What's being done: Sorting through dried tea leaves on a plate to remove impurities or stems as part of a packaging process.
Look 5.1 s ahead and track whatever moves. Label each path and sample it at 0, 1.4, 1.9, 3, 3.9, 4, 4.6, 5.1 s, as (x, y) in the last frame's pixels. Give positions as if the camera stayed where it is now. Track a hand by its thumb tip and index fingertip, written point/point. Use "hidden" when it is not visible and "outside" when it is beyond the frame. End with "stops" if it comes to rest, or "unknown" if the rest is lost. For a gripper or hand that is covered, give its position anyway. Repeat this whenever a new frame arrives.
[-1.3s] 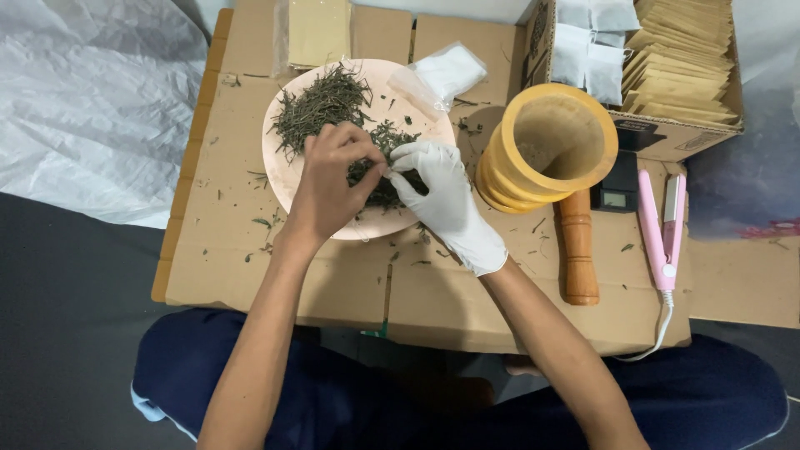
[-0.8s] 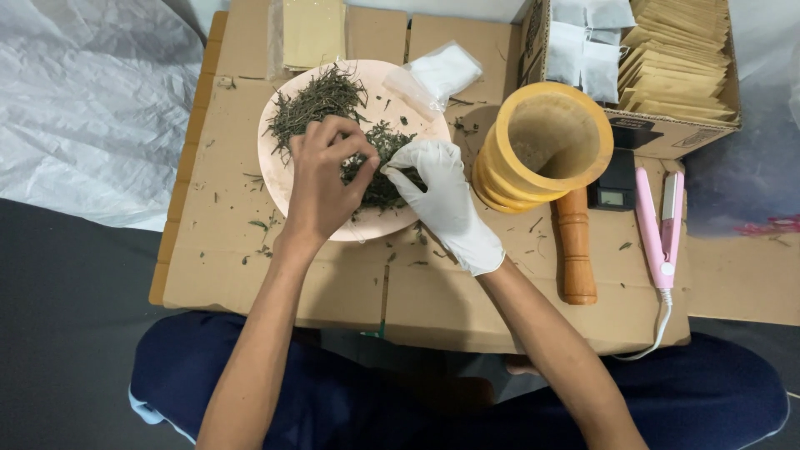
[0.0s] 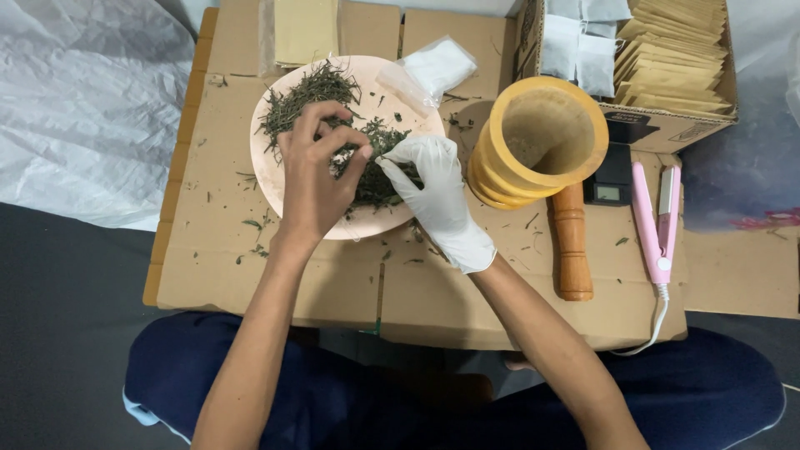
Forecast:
left hand: (365, 146)/(367, 149) (366, 161)/(369, 161) (367, 163)/(370, 164) (376, 170)/(379, 159) (378, 169)/(375, 167) (376, 170)/(373, 167) (372, 165)/(370, 161) (379, 168)/(379, 164)
right hand: (383, 162)/(380, 158) (382, 165)/(377, 162) (372, 177)/(368, 167) (380, 172)/(378, 161) (390, 165)/(388, 160) (391, 160)/(384, 156) (390, 158)/(381, 152) (382, 173)/(383, 165)

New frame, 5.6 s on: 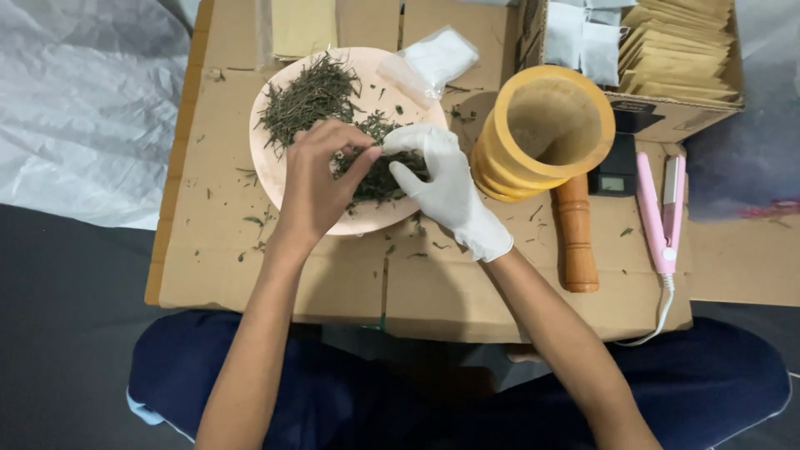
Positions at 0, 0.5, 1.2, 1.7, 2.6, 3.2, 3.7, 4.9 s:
thin dried tea stem: (380, 149) (388, 152) hidden hidden hidden (387, 157) (381, 157) (290, 91)
left hand: (379, 149)/(379, 152) (388, 153)/(385, 154) (375, 145)/(373, 143) (382, 162)/(385, 155) (374, 162)/(373, 148) (384, 167)/(383, 161) (376, 166)/(381, 150) (285, 94)/(290, 102)
right hand: (386, 160)/(382, 146) (387, 157)/(387, 154) (398, 151)/(399, 151) (396, 154)/(397, 153) (388, 148)/(396, 150) (382, 158)/(391, 155) (393, 155)/(390, 151) (406, 149)/(392, 138)

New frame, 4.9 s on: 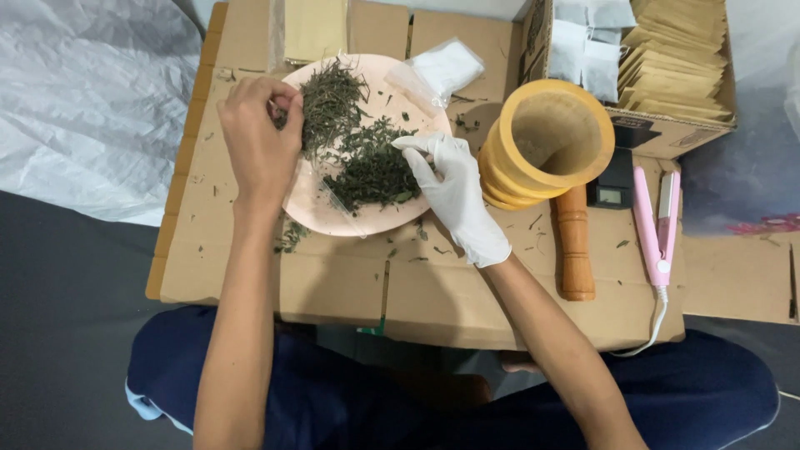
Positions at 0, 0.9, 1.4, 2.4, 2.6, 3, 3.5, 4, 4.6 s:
clump of dark dried tea leaves: (374, 166) (384, 163) (389, 161) (390, 162) (387, 164) stops
left hand: (296, 95)/(300, 103) (385, 168)/(383, 157) (382, 149)/(380, 142) (389, 161)/(386, 142) (379, 159)/(379, 146) (383, 189)/(390, 158) (374, 164)/(377, 156) (372, 169)/(373, 151) (385, 157)/(387, 154)
right hand: (412, 153)/(399, 142) (396, 160)/(400, 133) (415, 147)/(408, 125) (396, 150)/(396, 123) (404, 159)/(388, 129) (424, 169)/(399, 133) (413, 176)/(392, 133) (409, 154)/(402, 128) (403, 163)/(401, 139)

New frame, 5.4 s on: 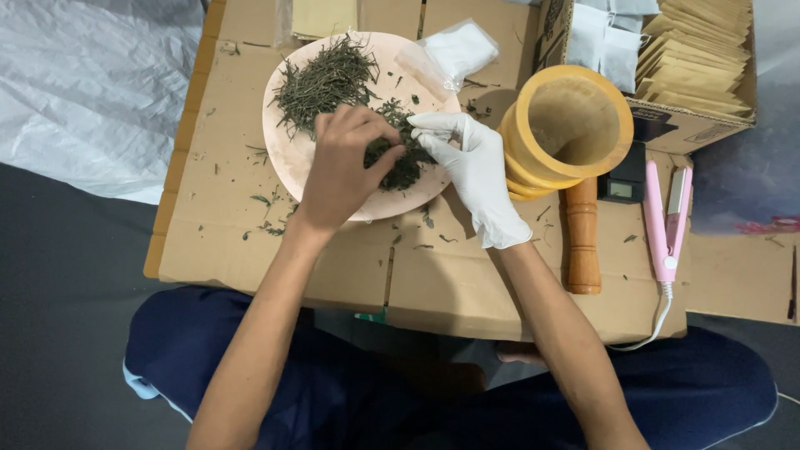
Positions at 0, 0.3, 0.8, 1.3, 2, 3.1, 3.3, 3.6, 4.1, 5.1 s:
left hand: (403, 152)/(398, 144) (394, 146)/(392, 142) (406, 161)/(402, 146) (393, 146)/(395, 143) (397, 153)/(397, 149) (385, 156)/(382, 158) (396, 160)/(390, 157) (400, 162)/(390, 163) (398, 167)/(393, 170) (388, 166)/(388, 174)
right hand: (414, 139)/(415, 116) (417, 137)/(418, 115) (403, 144)/(402, 126) (413, 141)/(407, 122) (405, 142)/(403, 134) (403, 147)/(395, 119) (394, 152)/(393, 144) stops

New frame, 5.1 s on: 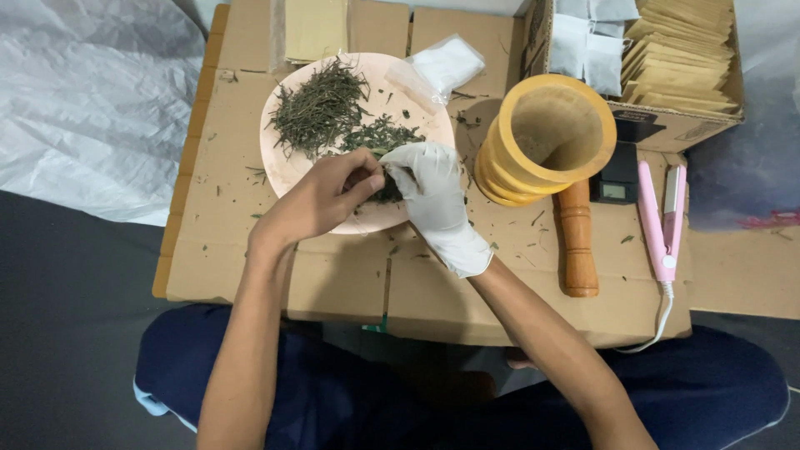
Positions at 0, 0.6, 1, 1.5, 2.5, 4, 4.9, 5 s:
pale green tea leaf: (379, 155) (376, 153) (385, 155) (393, 155) hidden (385, 152) (397, 144) (393, 144)
left hand: (377, 181)/(378, 188) (366, 170)/(367, 175) (381, 179)/(382, 170) (390, 183)/(388, 180) (400, 161)/(398, 167) (378, 162)/(379, 153) (372, 186)/(369, 175) (371, 194)/(366, 181)
right hand: (383, 162)/(380, 160) (393, 162)/(387, 143) (397, 161)/(391, 155) (396, 158)/(389, 155) (402, 161)/(394, 155) (406, 164)/(396, 151) (428, 157)/(411, 145) (430, 158)/(408, 143)

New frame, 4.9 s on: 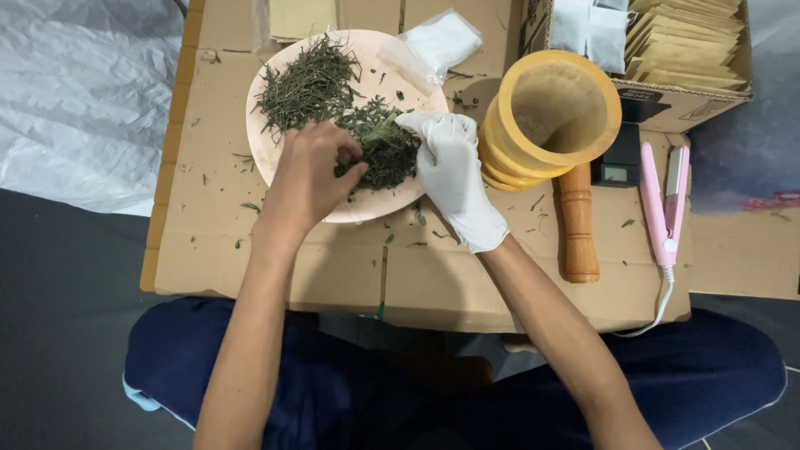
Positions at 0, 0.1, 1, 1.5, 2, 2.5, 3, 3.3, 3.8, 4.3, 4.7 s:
pale green tea leaf: (389, 127) (385, 128) (372, 139) (376, 136) (382, 137) (382, 137) (382, 137) hidden hidden hidden hidden
left hand: (364, 172)/(360, 161) (363, 181)/(358, 167) (360, 173)/(360, 168) (364, 160)/(369, 154) (281, 77)/(281, 85) (348, 140)/(340, 139) (362, 177)/(359, 169) (368, 162)/(364, 156) (368, 160)/(364, 156) (368, 158)/(370, 155) (374, 166)/(373, 161)
right hand: (422, 141)/(403, 129) (423, 142)/(400, 127) (380, 150)/(379, 144) (387, 140)/(384, 137) (415, 130)/(404, 116) (417, 125)/(411, 117) (406, 132)/(402, 127) (381, 152)/(372, 129) (395, 148)/(390, 136) (383, 156)/(375, 136) (389, 146)/(382, 144)

